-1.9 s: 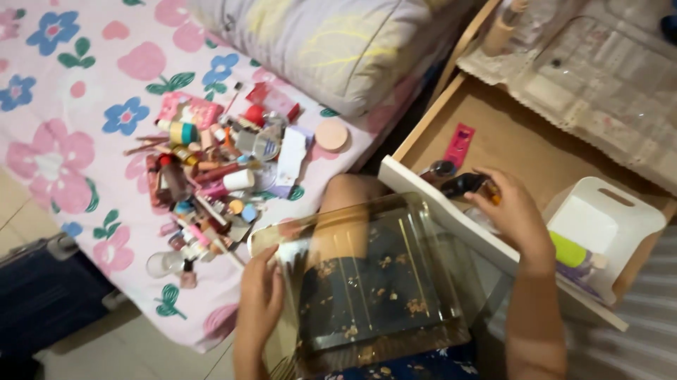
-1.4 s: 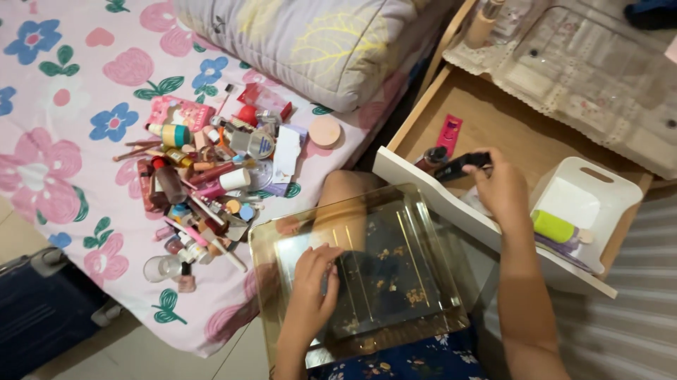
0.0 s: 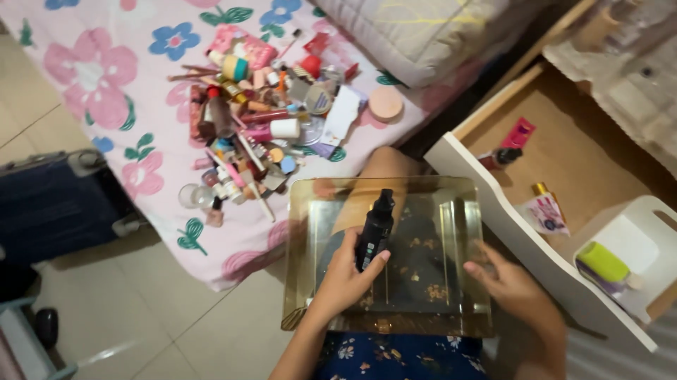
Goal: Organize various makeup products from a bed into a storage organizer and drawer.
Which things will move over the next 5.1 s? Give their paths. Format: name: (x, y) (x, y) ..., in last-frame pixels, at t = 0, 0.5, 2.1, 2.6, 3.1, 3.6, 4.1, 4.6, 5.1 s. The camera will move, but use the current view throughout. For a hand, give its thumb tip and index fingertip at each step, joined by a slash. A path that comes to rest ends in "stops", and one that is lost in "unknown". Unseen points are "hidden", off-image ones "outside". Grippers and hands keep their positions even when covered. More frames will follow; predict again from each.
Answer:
amber transparent organizer drawer: (386, 253) (387, 255) outside outside stops
black spray bottle: (376, 229) (339, 240) outside outside outside outside outside (640, 2) outside
small brown bottle with black cap: (499, 158) (499, 158) (499, 158) (499, 158) (499, 158) (499, 158) (552, 102) (638, 47) (643, 28)
left hand: (386, 254)/(371, 234) (356, 260)/(342, 240) (424, 49)/(419, 19) outside outside (588, 18)/outside (584, 34)/(602, 8) (588, 41)/(622, 12) (593, 37)/(622, 7)
right hand: (469, 266)/(482, 241) (474, 283)/(473, 242) outside outside (538, 102)/(535, 99) (498, 151)/(492, 131) (535, 105)/(542, 92) (619, 49)/(648, 37) (630, 38)/(665, 31)

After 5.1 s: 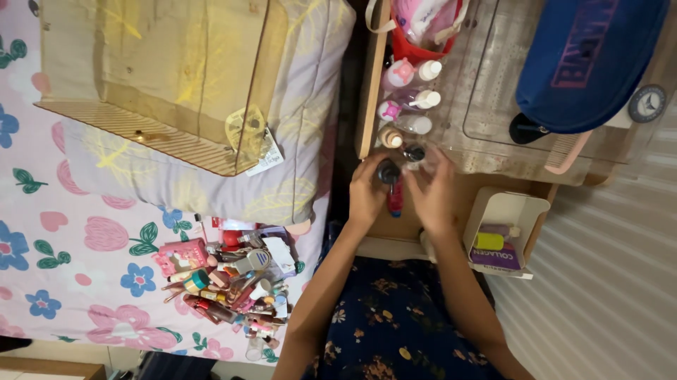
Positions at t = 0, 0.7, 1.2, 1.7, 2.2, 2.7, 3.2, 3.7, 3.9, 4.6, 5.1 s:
black spray bottle: (387, 173) (355, 188) (350, 177) (391, 141) (393, 136) stops
beige foundation bottle: (391, 138) (385, 137) (390, 163) (512, 111) (512, 97) (528, 85) stops
clear bottle with white pump: (426, 72) (426, 72) (426, 72) (426, 72) (426, 72) (426, 70) (445, 63) (496, 69) (497, 86) (536, 159) (613, 123)
bottle with light pink cap: (399, 74) (399, 74) (399, 74) (399, 74) (399, 74) (403, 70) (392, 54) (403, 63) (400, 66) (405, 66) (409, 66)
left hand: (386, 182)/(385, 155) (356, 198)/(359, 171) (367, 184)/(357, 159) (380, 156)/(390, 125) (366, 147)/(371, 120) (403, 86)/(400, 53) (396, 73)/(389, 36) (399, 81)/(405, 45) (395, 82)/(403, 50) (442, 31)/outside (392, 66)/(371, 44)
right hand: (410, 171)/(430, 148) (385, 151)/(398, 127) (390, 173)/(404, 154) (503, 114)/(519, 107) (505, 111)/(537, 93) (436, 70)/(439, 49) (472, 51)/(476, 41) (535, 70)/(542, 56) (535, 92)/(547, 83) (571, 180)/(588, 175) (629, 142)/(652, 138)

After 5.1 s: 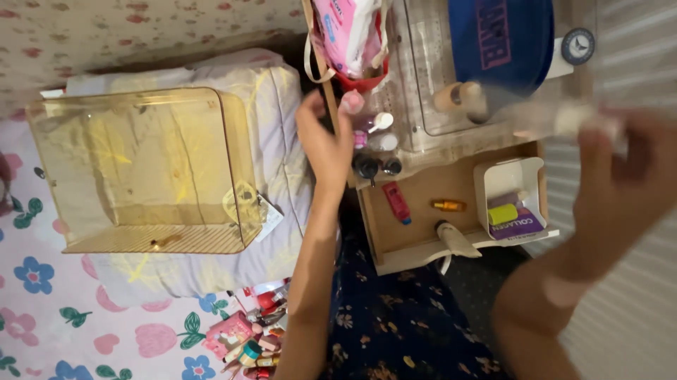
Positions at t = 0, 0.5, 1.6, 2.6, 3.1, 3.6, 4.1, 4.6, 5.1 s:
black spray bottle: (365, 166) (365, 166) (365, 166) (365, 166) (365, 166) (373, 173) (368, 146) (363, 143) (349, 146)
small brown bottle with black cap: (390, 167) (390, 167) (390, 167) (390, 167) (390, 167) (400, 172) (389, 141) (372, 136) (372, 136)
clear bottle with white pump: (545, 118) (456, 24) stops
purple bottle with white pump: (377, 122) (377, 122) (378, 89) (380, 97) stops
small clear bottle with white cap: (384, 142) (384, 142) (384, 142) (390, 120) (383, 119) stops
small bottle with magenta cap: (360, 139) (361, 134) hidden (360, 140) (360, 133) (354, 127) stops
left hand: (343, 107)/(317, 94) (351, 143)/(348, 128) (381, 94)/(380, 76) (360, 149)/(357, 127) (366, 145)/(359, 126) (362, 184)/(362, 153) (373, 161)/(362, 137) (372, 161)/(352, 140) (370, 185)/(372, 192)
right hand: (580, 124)/(602, 115) (484, 7)/(498, 2) (404, 159)/(400, 141) (399, 130)/(394, 108) (406, 142)/(408, 115) (400, 183)/(404, 158) (390, 151)/(395, 126) (417, 152)/(423, 128) (513, 155)/(507, 155)

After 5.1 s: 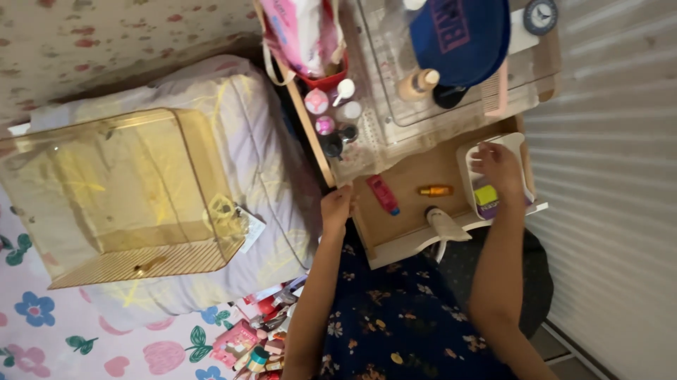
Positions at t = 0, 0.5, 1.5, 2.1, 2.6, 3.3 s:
small amber bottle with gold cap: (435, 191) (435, 191) (435, 191) (399, 202) (365, 199) (463, 209)
left hand: (349, 184)/(353, 191) (325, 177)/(329, 185) (333, 196)/(332, 195) (392, 229)/(386, 218) (356, 214)/(349, 199) (402, 238)/(403, 230)
right hand: (484, 145)/(480, 146) (501, 103)/(493, 111) (493, 165)/(491, 162) (399, 212)/(399, 201) (373, 205)/(380, 196) (460, 219)/(464, 210)

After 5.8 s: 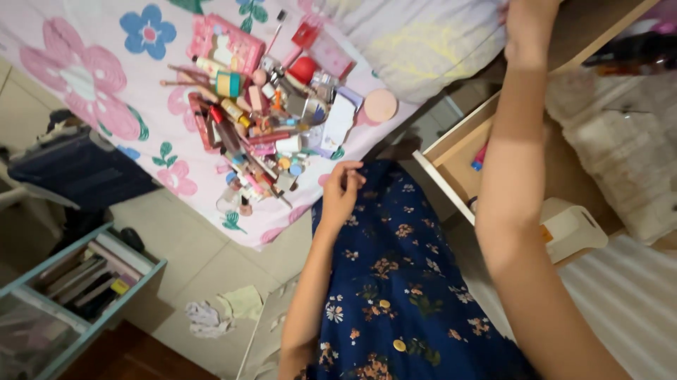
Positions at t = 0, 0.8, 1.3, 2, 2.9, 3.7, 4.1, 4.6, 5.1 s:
small white card packet: hidden (578, 207) (593, 207) (590, 222) stops
dark red lip gloss tube: (271, 137) (271, 137) (271, 137) (271, 137) (271, 137) (287, 193) (289, 203) (280, 197) (270, 213)
slim tube with peach cap: hidden hidden hidden hidden hidden hidden (293, 159) (281, 196) (273, 204)
flat white and lavender box: (338, 121) (338, 121) (338, 121) (338, 121) (356, 121) (365, 136) stops
left hand: (354, 171)/(359, 166) (570, 171)/(569, 170) (583, 197)/(587, 196) (469, 166)/(478, 160) (296, 207)/(287, 199) (285, 202)/(272, 194) (300, 207)/(295, 199) (286, 195)/(292, 188) (278, 210)/(278, 197)
right hand: outside (650, 236)/(650, 231) (660, 231)/(661, 225) (612, 237)/(622, 221) (315, 154)/(307, 124) (294, 192)/(292, 187) (298, 161)/(294, 150) (293, 201)/(283, 197) (272, 137)/(262, 134)

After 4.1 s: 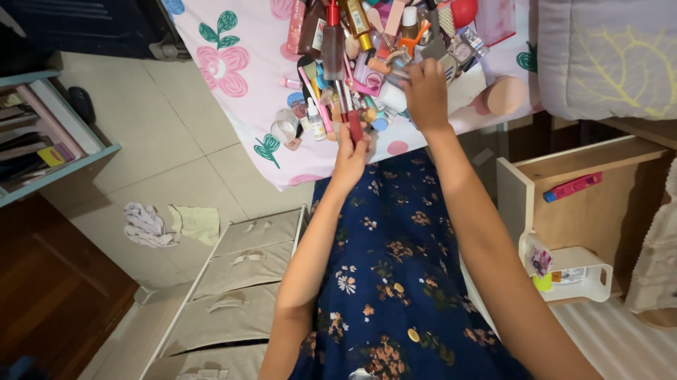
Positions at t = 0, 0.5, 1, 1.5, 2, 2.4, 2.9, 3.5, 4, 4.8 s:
dark red lip gloss tube: (354, 126) (347, 112) (342, 128) (376, 122) (359, 127) (337, 143) (370, 151) (490, 183) (584, 250) (567, 178)
slim tube with peach cap: (396, 76) (362, 114) (351, 119) (383, 107) (362, 108) (341, 127) (379, 134) (511, 181) (593, 255) (579, 175)
lip tint with orange cap: hidden hidden hidden (474, 71) (379, 120) (357, 136) (388, 166) (498, 198) (572, 262) (544, 193)
left hand: (365, 138)/(363, 125) (360, 115)/(366, 110) (358, 131)/(360, 114) (392, 126)/(392, 109) (383, 132)/(379, 115) (361, 143)/(360, 130) (393, 166)/(390, 143) (488, 206)/(509, 171) (568, 267)/(585, 250) (572, 191)/(564, 188)
right hand: (400, 82)/(405, 66) (386, 131)/(379, 119) (399, 31)/(391, 19) (480, 80)/(488, 87) (389, 143)/(390, 118) (429, 50)/(432, 44) (384, 147)/(382, 133) (508, 207)/(511, 190) (586, 267)/(579, 261) (547, 194)/(555, 191)

